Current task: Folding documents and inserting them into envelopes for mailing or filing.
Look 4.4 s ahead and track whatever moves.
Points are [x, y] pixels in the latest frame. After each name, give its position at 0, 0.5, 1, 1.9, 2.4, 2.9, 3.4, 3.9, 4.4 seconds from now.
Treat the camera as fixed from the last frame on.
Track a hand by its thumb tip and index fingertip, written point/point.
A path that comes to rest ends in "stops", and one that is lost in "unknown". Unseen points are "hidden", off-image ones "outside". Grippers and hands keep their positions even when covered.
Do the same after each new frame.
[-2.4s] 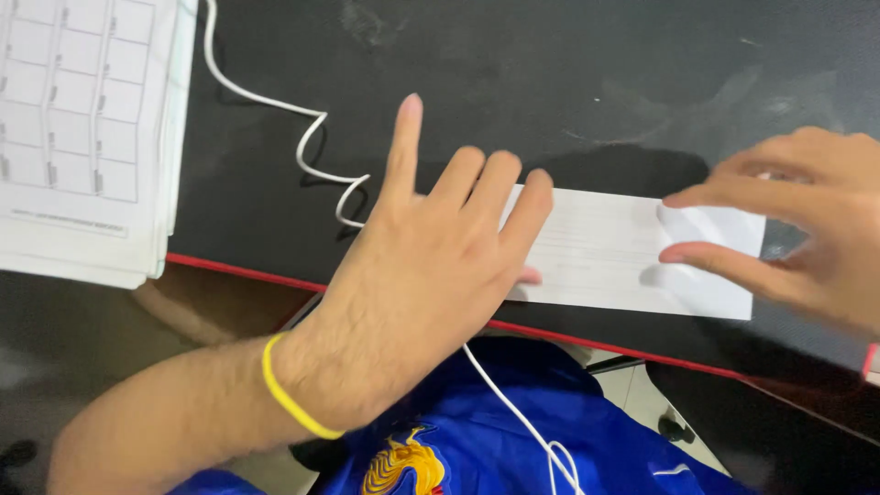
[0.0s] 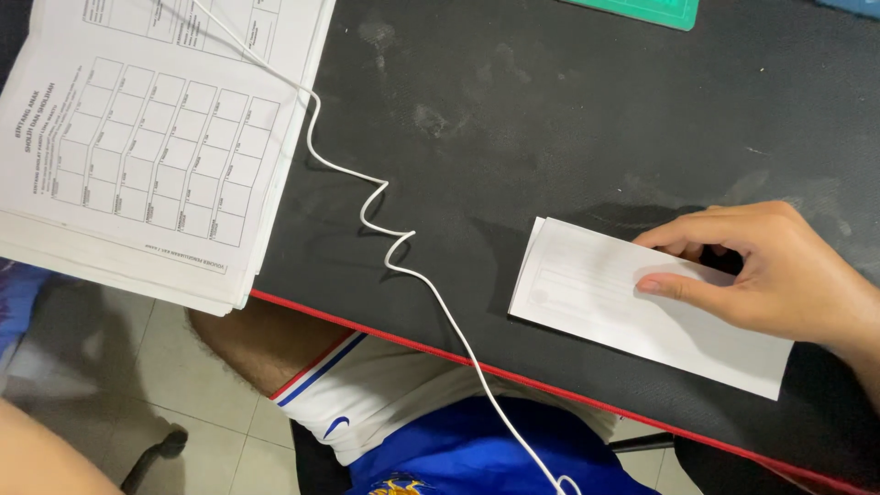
blue and white envelope box: hidden hidden [318, 85] outside outside outside outside outside outside
right hand: [644, 291]/[636, 262] [642, 290]/[627, 249] [651, 245]/[681, 155] outside outside outside outside outside outside

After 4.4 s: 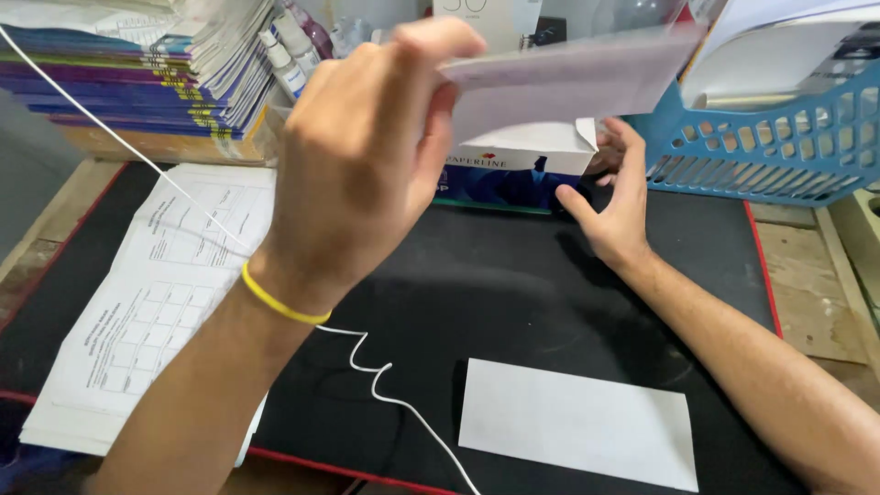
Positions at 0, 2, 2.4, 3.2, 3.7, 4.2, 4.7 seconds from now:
folded white paper: [577, 422] [564, 437] [625, 419] [664, 281] [627, 315] [624, 352] [624, 352]
white envelope: [550, 85] [459, 287] [475, 307] [530, 417] [549, 420] [544, 422] [560, 409]
left hand: [444, 80]/[462, 56] [463, 262]/[428, 270] [483, 294]/[486, 268] [532, 401]/[564, 363] [558, 413]/[577, 381] [555, 402]/[575, 380] [536, 346]/[583, 352]
right hand: [563, 190]/[609, 122] [596, 452]/[602, 404] [650, 395]/[636, 397] [718, 265]/[695, 273] [674, 321]/[652, 310] [640, 394]/[623, 390] [634, 409]/[613, 371]

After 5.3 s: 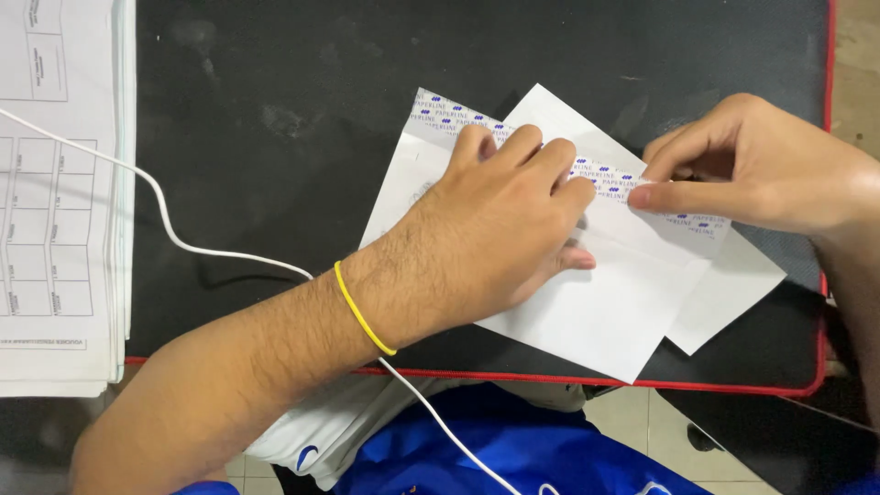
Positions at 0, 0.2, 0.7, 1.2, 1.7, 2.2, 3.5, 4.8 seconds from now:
folded white paper: [630, 168] [640, 181] [752, 117] [712, 163] [667, 216] [633, 181] [616, 165] [612, 215]
white envelope: [543, 241] [535, 253] [532, 249] [542, 255] [548, 263] [525, 236] [529, 221] [513, 214]
left hand: [591, 263]/[560, 201] [598, 270]/[585, 238] [570, 244]/[594, 256] [573, 233]/[595, 253] [578, 230]/[604, 251] [565, 243]/[588, 251] [545, 208]/[564, 213] [522, 201]/[559, 209]
right hand: [629, 203]/[656, 232] [644, 167]/[634, 149] [816, 87]/[771, 27] [710, 126]/[674, 79] [645, 173]/[607, 114] [625, 141]/[621, 101] [675, 256]/[619, 76] [622, 211]/[598, 173]

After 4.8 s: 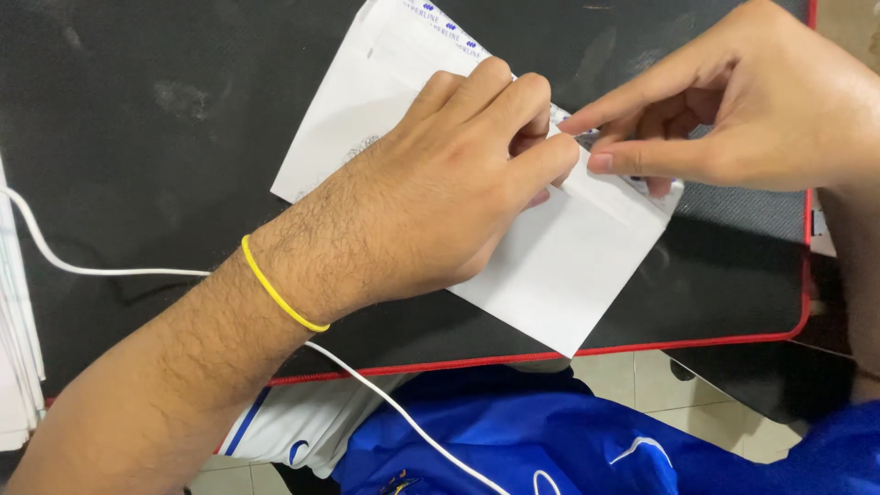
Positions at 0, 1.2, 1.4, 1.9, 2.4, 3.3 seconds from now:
folded white paper: [584, 176] [618, 211] hidden hidden hidden hidden
white envelope: [474, 186] [488, 201] [486, 201] [487, 193] [486, 192] [469, 207]
left hand: [482, 170]/[524, 176] [496, 173]/[534, 175] [480, 170]/[528, 170] [527, 163]/[530, 152] [524, 192]/[486, 139] [445, 168]/[447, 74]
right hand: [595, 169]/[566, 127] [578, 196]/[561, 182] [591, 192]/[560, 194] [593, 110]/[582, 89] [585, 134]/[588, 118] [593, 120]/[606, 111]

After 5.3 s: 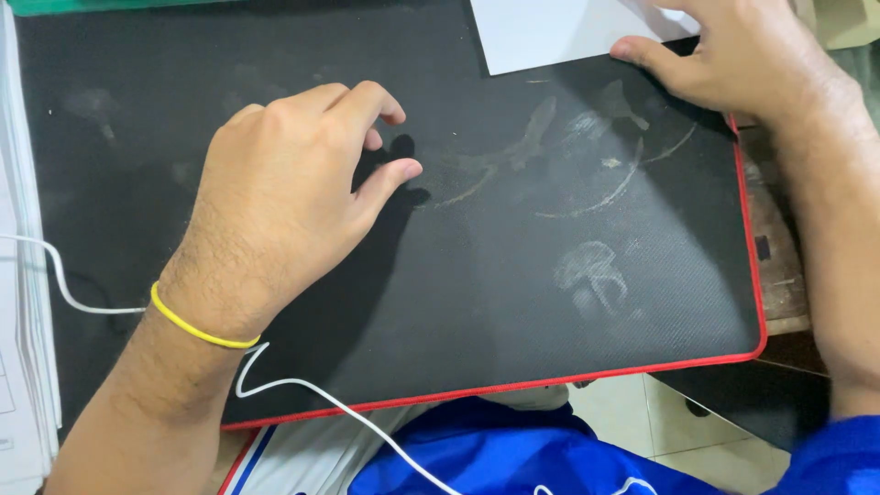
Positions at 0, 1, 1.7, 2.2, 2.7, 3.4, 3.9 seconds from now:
white envelope: [584, 21] outside stops
printed form sheet: [11, 330] [11, 330] [39, 146] outside [9, 228] outside outside
left hand: [410, 172]/[390, 134] outside [30, 285]/[46, 291] outside outside outside outside

